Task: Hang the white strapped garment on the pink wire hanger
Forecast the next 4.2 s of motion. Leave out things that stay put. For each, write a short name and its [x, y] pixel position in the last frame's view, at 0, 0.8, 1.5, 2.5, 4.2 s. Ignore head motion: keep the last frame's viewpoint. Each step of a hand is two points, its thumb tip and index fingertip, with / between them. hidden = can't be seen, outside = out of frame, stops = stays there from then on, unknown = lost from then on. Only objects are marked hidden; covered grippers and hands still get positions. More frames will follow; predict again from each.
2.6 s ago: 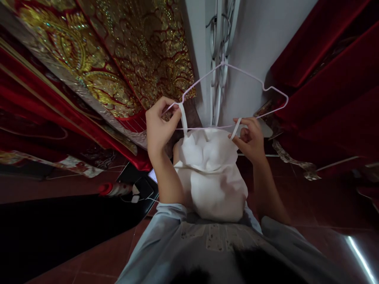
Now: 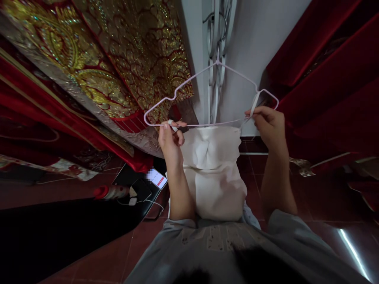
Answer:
pink wire hanger: [214, 95] [217, 95] [222, 95] [216, 95] [217, 93]
left hand: [166, 119]/[174, 128] [171, 125]/[174, 123] [185, 120]/[180, 109] [143, 118]/[158, 131] [174, 116]/[182, 127]
right hand: [252, 113]/[247, 113] [223, 132]/[223, 122] [223, 138]/[226, 125] [256, 102]/[269, 96] [248, 115]/[251, 104]

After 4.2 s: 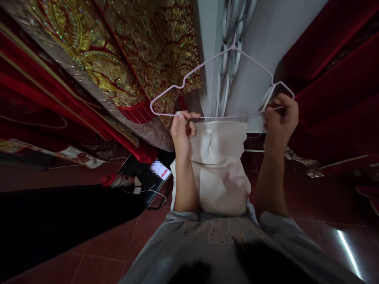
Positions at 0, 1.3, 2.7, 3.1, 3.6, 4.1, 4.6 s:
left hand: [182, 107]/[189, 119] [187, 112]/[194, 119] [178, 106]/[185, 113] [179, 108]/[184, 114] [186, 112]/[189, 119] [149, 100]/[150, 97] [183, 111]/[187, 116]
right hand: [259, 110]/[263, 98] [235, 126]/[245, 105] [277, 110]/[301, 95] [263, 96]/[277, 84] [222, 134]/[224, 120] [228, 133]/[229, 120] [261, 113]/[267, 102]

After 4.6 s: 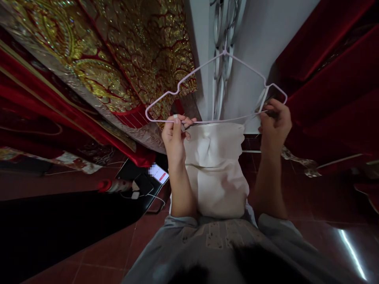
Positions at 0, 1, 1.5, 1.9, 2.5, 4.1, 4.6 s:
left hand: [178, 115]/[183, 120] [168, 120]/[165, 114] [186, 109]/[172, 105] [159, 110]/[171, 117] [160, 108]/[167, 122] [173, 115]/[180, 122] [172, 115]/[179, 123]
right hand: [256, 115]/[261, 104] [221, 133]/[224, 121] [221, 137]/[228, 124] [220, 137]/[226, 122] [259, 100]/[274, 86] [259, 111]/[257, 111] [298, 100]/[308, 93]

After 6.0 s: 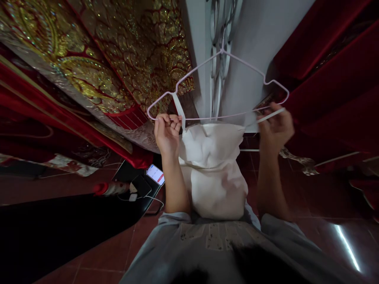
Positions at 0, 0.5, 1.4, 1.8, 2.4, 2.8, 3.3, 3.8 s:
left hand: [158, 112]/[166, 124] [154, 109]/[164, 124] [155, 117]/[157, 115] [167, 112]/[175, 123] [172, 116]/[178, 125] [174, 118]/[180, 124] [153, 119]/[143, 109] [177, 103]/[164, 92]
right hand: [256, 118]/[267, 108] [278, 89]/[287, 86] [219, 135]/[219, 121] [240, 115]/[241, 97] [268, 89]/[280, 74] [265, 111]/[263, 109] [225, 135]/[231, 116] [218, 139]/[226, 122]

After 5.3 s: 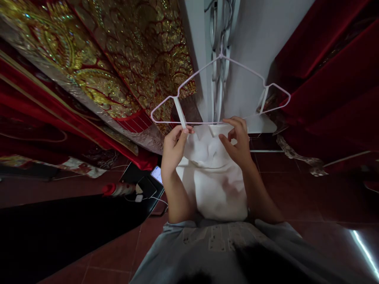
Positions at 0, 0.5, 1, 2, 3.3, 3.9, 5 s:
left hand: [190, 127]/[193, 132] [158, 116]/[162, 114] [163, 118]/[170, 123] [168, 118]/[156, 108] [159, 120]/[168, 125] [166, 121]/[175, 126] [164, 118]/[174, 124]
right hand: [220, 136]/[221, 124] [220, 138]/[219, 124] [254, 109]/[250, 111] [226, 137]/[230, 116] [255, 110]/[268, 89] [222, 136]/[223, 123] [261, 115]/[254, 112]

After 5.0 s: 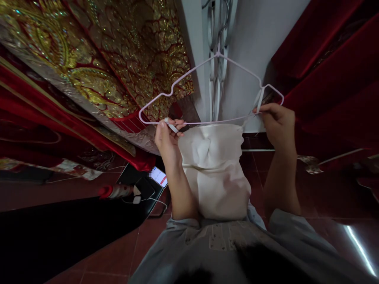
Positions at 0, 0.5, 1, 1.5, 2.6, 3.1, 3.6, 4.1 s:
left hand: [161, 118]/[171, 124] [165, 120]/[175, 125] [160, 127]/[154, 114] [180, 119]/[165, 106] [157, 116]/[165, 125] [164, 120]/[174, 122] [135, 118]/[137, 112] [162, 117]/[171, 123]
right hand: [258, 114]/[251, 111] [284, 102]/[292, 95] [223, 133]/[239, 105] [227, 131]/[241, 109] unknown

